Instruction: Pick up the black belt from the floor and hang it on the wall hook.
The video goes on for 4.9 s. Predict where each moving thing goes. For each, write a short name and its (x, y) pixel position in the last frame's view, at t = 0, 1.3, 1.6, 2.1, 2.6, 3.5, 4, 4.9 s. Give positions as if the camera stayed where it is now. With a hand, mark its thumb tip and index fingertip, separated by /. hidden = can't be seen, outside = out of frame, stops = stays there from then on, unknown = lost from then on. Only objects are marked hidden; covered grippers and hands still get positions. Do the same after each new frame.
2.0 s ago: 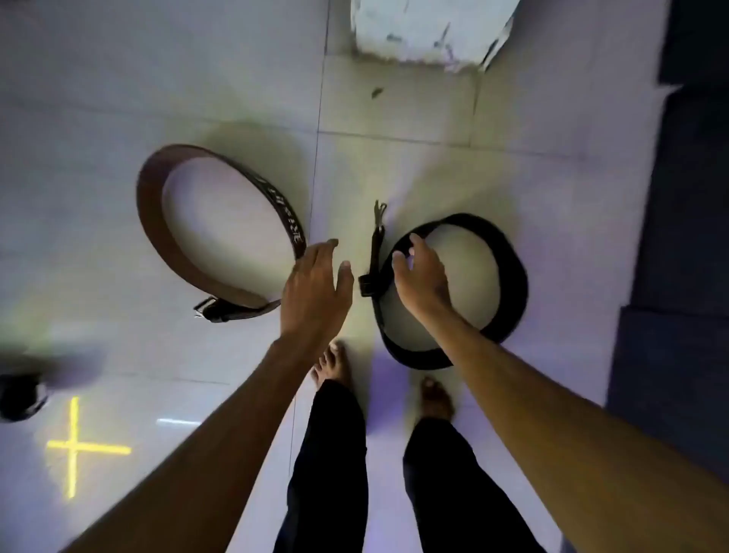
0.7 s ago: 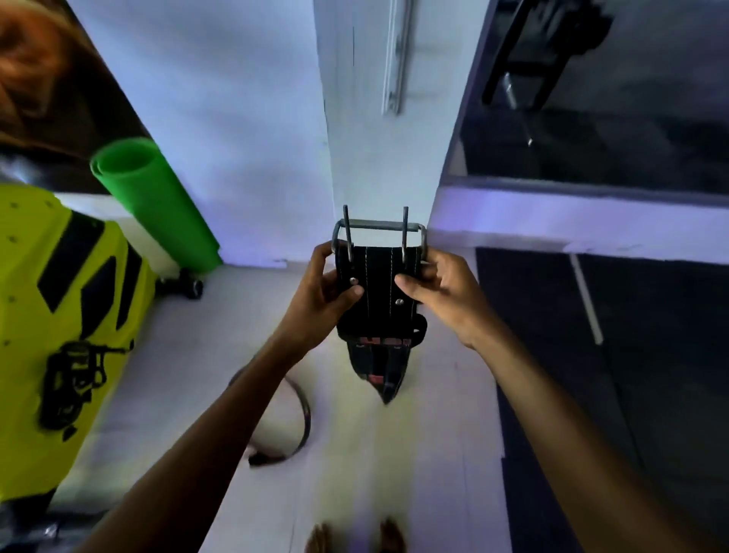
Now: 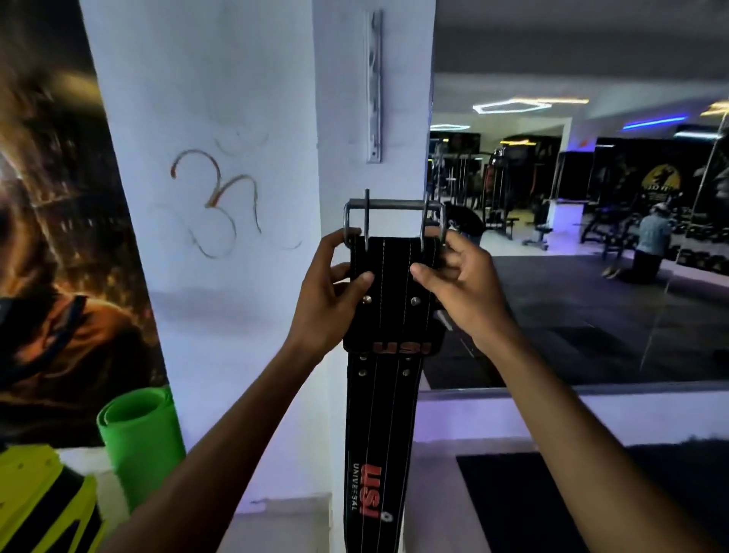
black USI weightlifting belt: (382, 410) (450, 353) (432, 358) (442, 348) (433, 336) (430, 348) (442, 357) (418, 330)
left hand: (367, 273)/(360, 234) (422, 134)/(413, 95) (409, 146)/(402, 109) (406, 148)/(393, 116) (419, 191)/(394, 153) (429, 347)/(431, 341) (400, 296)/(415, 301) (403, 191)/(413, 170)
right hand: (410, 266)/(417, 232) (470, 303)/(470, 302) (440, 447)/(442, 433) (507, 159)/(500, 150) (457, 110)/(460, 106) (464, 113)/(469, 107) (475, 136)/(507, 113) (429, 185)/(427, 177)

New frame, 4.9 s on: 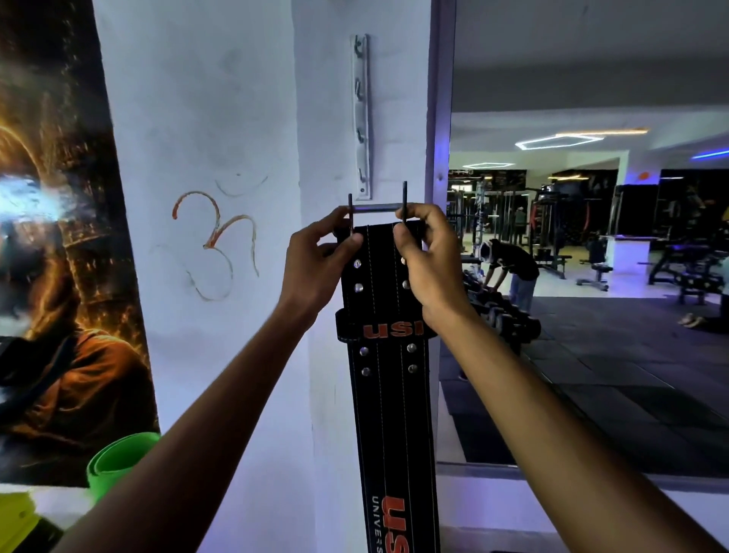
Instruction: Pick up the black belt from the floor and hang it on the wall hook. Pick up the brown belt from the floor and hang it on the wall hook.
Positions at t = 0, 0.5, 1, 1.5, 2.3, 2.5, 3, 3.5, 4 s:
black USI weightlifting belt: (393, 422) (366, 338) (372, 313) (365, 320) (369, 337) stops
left hand: (360, 236)/(363, 208) (341, 205)/(342, 197) (345, 188)/(340, 170) (340, 198)/(326, 185) (321, 241)/(314, 230) (306, 304)/(303, 292) outside outside outside
right hand: (398, 227)/(396, 217) (371, 198)/(374, 193) (373, 184)/(375, 176) (372, 178)/(389, 176) (382, 232)/(387, 216) (361, 300)/(354, 289) outside outside outside

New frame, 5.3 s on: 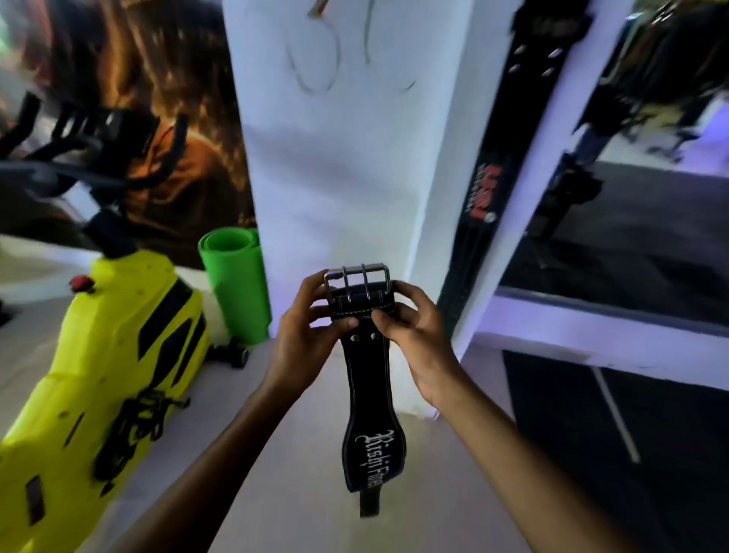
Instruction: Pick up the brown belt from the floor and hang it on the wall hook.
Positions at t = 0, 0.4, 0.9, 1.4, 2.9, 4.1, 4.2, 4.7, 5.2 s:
brown and black Rishi Fitness belt: (371, 416) (469, 345) (542, 273) (552, 270) (555, 245) (599, 278) (612, 283) (637, 304) (653, 246)
left hand: (352, 324)/(338, 279) (606, 136)/(607, 74) outside outside (676, 153)/(718, 128) outside outside outside outside
right hand: (372, 317)/(381, 286) (629, 155)/(663, 134) outside outside outside outside outside outside outside

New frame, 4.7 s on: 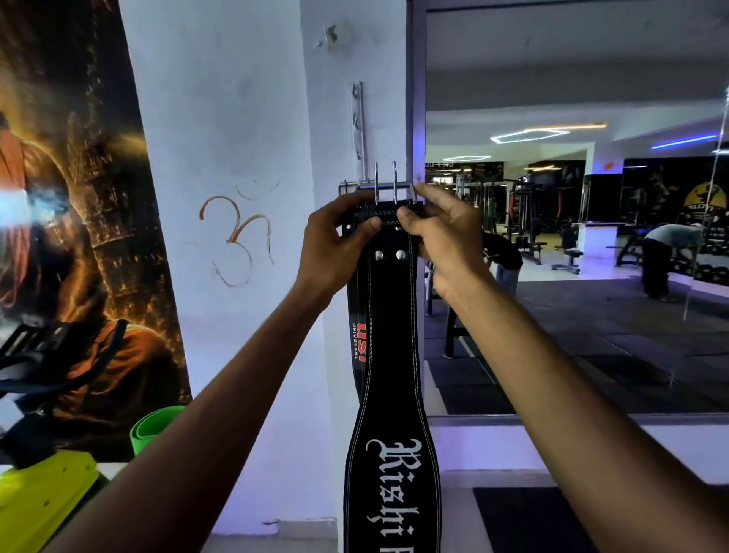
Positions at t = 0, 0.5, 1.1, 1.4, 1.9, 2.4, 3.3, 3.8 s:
brown and black Rishi Fitness belt: (393, 422) (412, 369) (364, 279) (356, 254) (361, 233) (358, 233) (358, 234) (357, 242)
left hand: (375, 221)/(371, 192) (381, 228)/(379, 204) (360, 179)/(345, 149) (351, 162)/(339, 136) (355, 139)/(344, 120) (351, 143)/(341, 127) (347, 162)/(340, 155) (336, 206)/(338, 201)
right hand: (398, 214)/(415, 183) (402, 211)/(400, 198) (370, 162)/(382, 154) (361, 147)/(372, 140) (360, 127)/(370, 123) (357, 130)/(369, 129) (364, 168)/(370, 152) (370, 200)/(372, 188)

